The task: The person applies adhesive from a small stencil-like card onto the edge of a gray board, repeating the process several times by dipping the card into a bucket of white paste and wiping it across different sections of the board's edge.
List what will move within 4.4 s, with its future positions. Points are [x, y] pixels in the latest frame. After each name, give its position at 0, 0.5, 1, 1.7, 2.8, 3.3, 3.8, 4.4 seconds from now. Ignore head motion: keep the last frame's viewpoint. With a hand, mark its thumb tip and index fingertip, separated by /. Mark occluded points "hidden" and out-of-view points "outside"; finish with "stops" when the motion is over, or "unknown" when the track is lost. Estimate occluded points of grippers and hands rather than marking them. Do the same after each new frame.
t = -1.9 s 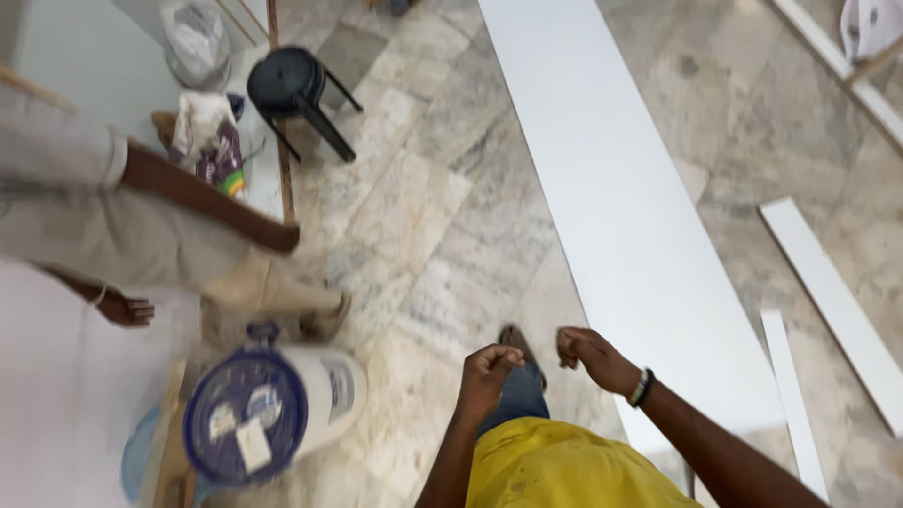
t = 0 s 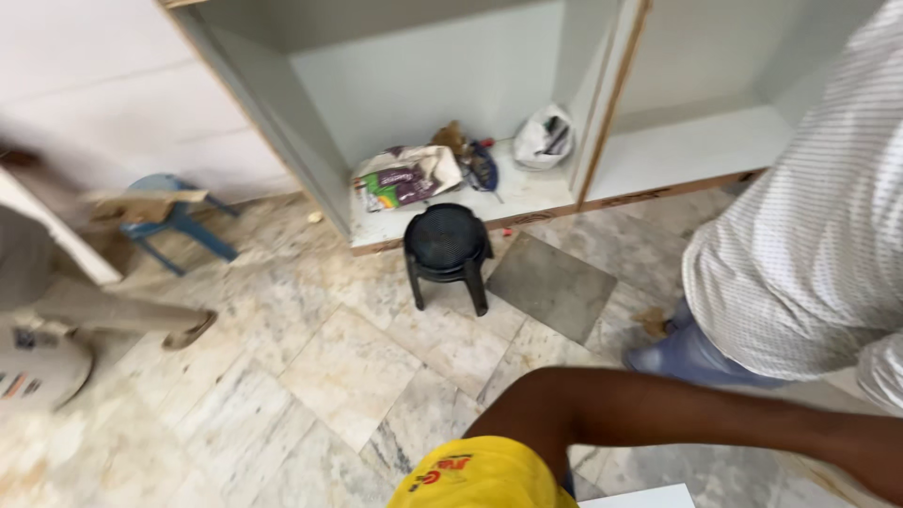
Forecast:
small white card with blue marks: hidden hidden hidden outside outside [495, 142] [412, 226] [416, 201]
right hand: [702, 240]/[713, 241] [653, 265]/[654, 271] [557, 142]/[555, 151] outside outside [510, 150]/[532, 147] [424, 264]/[420, 275] [436, 209]/[427, 214]

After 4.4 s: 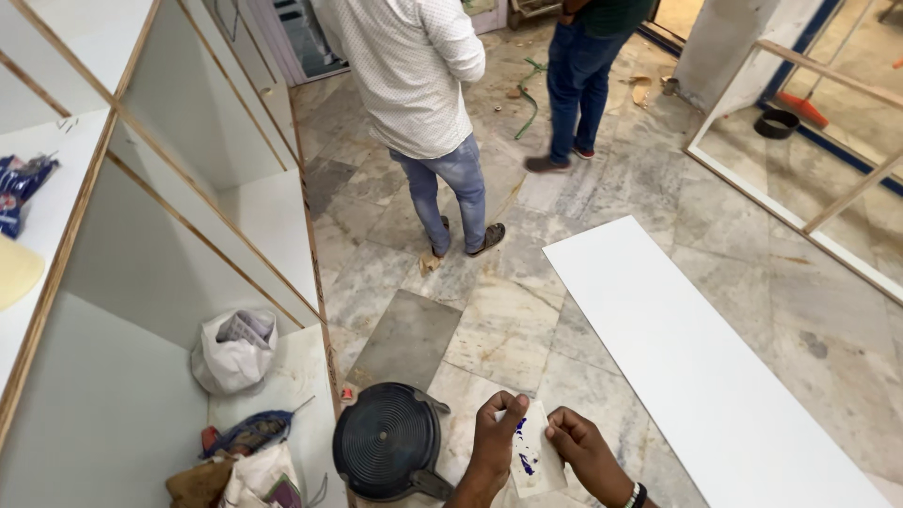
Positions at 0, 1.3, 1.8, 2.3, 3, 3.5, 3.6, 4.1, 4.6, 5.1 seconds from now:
small white card with blue marks: [533, 452] [600, 403] [606, 446] [638, 496] outside outside outside outside outside outside
left hand: [523, 398]/[517, 416] [626, 390]/[620, 391] [631, 453]/[621, 449] outside/[646, 496] outside outside outside outside outside outside
right hand: [547, 425]/[549, 437] [621, 417]/[623, 417] [621, 486]/[612, 490] outside outside outside outside outside outside outside

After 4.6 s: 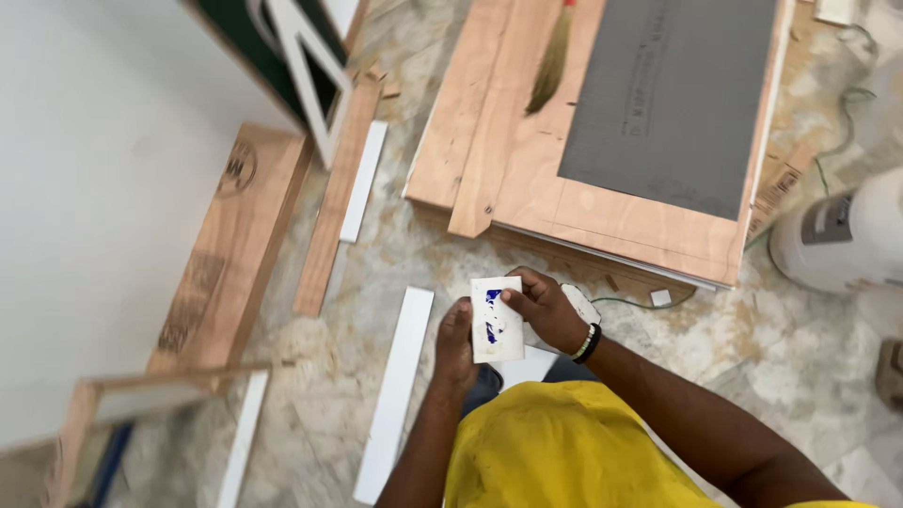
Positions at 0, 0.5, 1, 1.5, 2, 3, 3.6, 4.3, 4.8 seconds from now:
small white card with blue marks: [497, 319] [481, 233] [485, 138] [494, 35] [482, 53] [491, 64] [475, 115] outside outside
left hand: [464, 302]/[482, 298] [465, 213]/[473, 219] [454, 127]/[468, 133] [478, 5]/[497, 19] [485, 32]/[495, 48] [493, 49]/[494, 55] [479, 116]/[484, 124] outside outside
right hand: [503, 291]/[500, 289] [488, 210]/[486, 212] [479, 103]/[483, 110] [511, 10]/[508, 20] [504, 31]/[499, 37] [509, 86]/[515, 86] [488, 127]/[491, 131] outside outside

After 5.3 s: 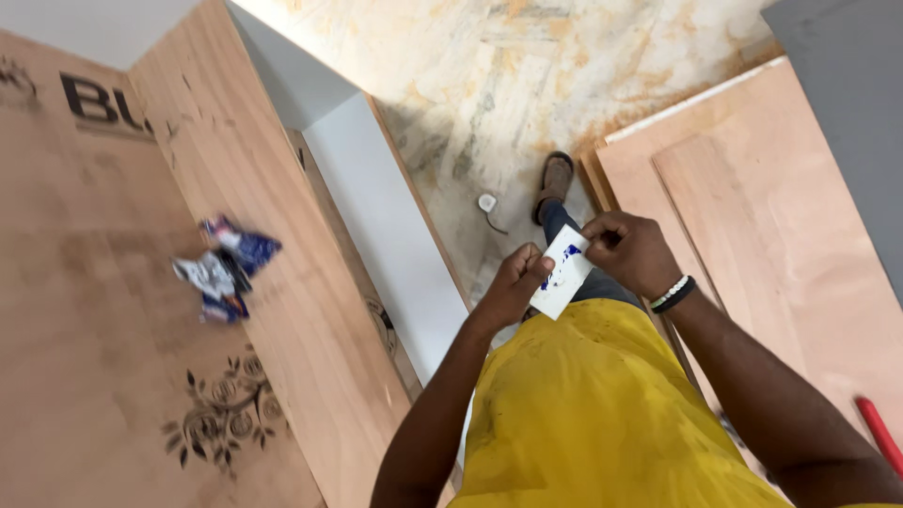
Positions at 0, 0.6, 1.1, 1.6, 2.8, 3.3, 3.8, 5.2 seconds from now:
small white card with blue marks: [562, 272] [584, 90] [471, 1] outside outside outside outside outside
left hand: [550, 261]/[538, 275] [588, 87]/[578, 92] outside/[468, 5] outside outside outside outside outside
right hand: [590, 248]/[587, 238] [599, 63]/[593, 63] outside outside outside outside outside outside

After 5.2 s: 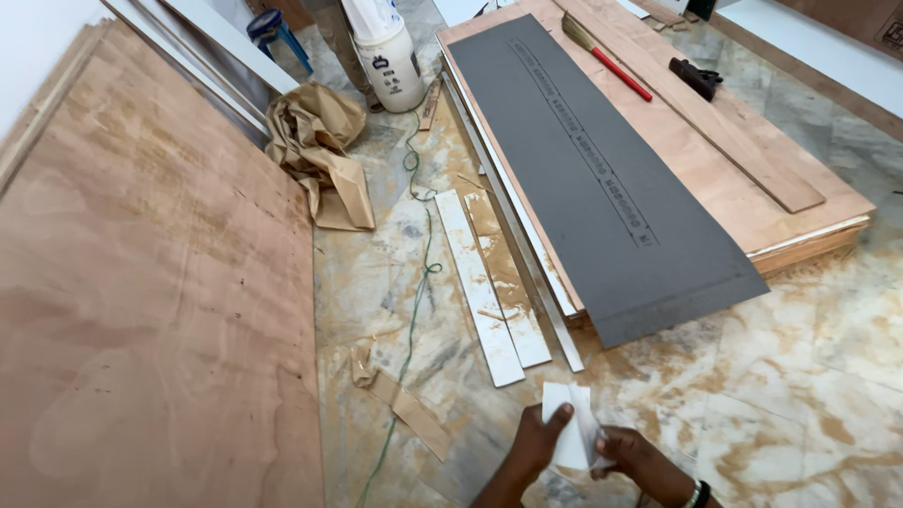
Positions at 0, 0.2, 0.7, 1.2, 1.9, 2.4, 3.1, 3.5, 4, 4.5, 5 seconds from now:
small white card with blue marks: [569, 423] [563, 423] [574, 388] [592, 361] [594, 323] [593, 337] [594, 331] [592, 354] [595, 361] [585, 344] [573, 365]
left hand: [565, 401]/[574, 414] [562, 428]/[555, 423] [571, 371]/[571, 390] [589, 338]/[582, 350] [586, 328]/[581, 332] [593, 333]/[589, 345] [584, 326]/[585, 325] [599, 350]/[593, 371] [591, 354]/[600, 352] [586, 351]/[574, 340] [586, 330]/[566, 346]
right hand: [604, 432]/[586, 440] [565, 436]/[591, 449] [576, 388]/[588, 401] [608, 342]/[613, 362] [591, 317]/[596, 320] [606, 313]/[606, 322] [611, 313]/[602, 328] [603, 313]/[597, 343] [618, 316]/[582, 340] [598, 351]/[604, 341] [592, 349]/[605, 372]

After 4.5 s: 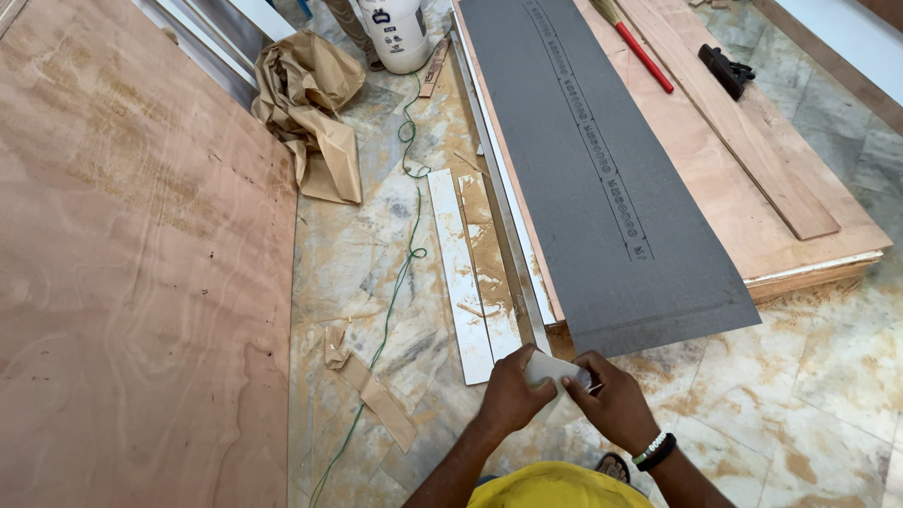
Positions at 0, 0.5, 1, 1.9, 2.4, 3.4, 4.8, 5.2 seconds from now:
small white card with blue marks: [555, 371] [539, 392] [536, 410] [539, 366] [538, 403] [541, 363] [556, 408] [558, 410]
left hand: [554, 381]/[543, 367] [557, 358]/[535, 369] [533, 343]/[538, 374] [545, 345]/[522, 355] [548, 351]/[543, 371] [554, 357]/[535, 356] [549, 363]/[586, 405] [550, 363]/[588, 409]
right hand: [567, 380]/[576, 367] [561, 378]/[572, 401] [546, 387]/[545, 407] [546, 379]/[565, 376] [544, 412]/[544, 434] [550, 388]/[576, 408] [544, 424]/[551, 441] [550, 423]/[556, 437]

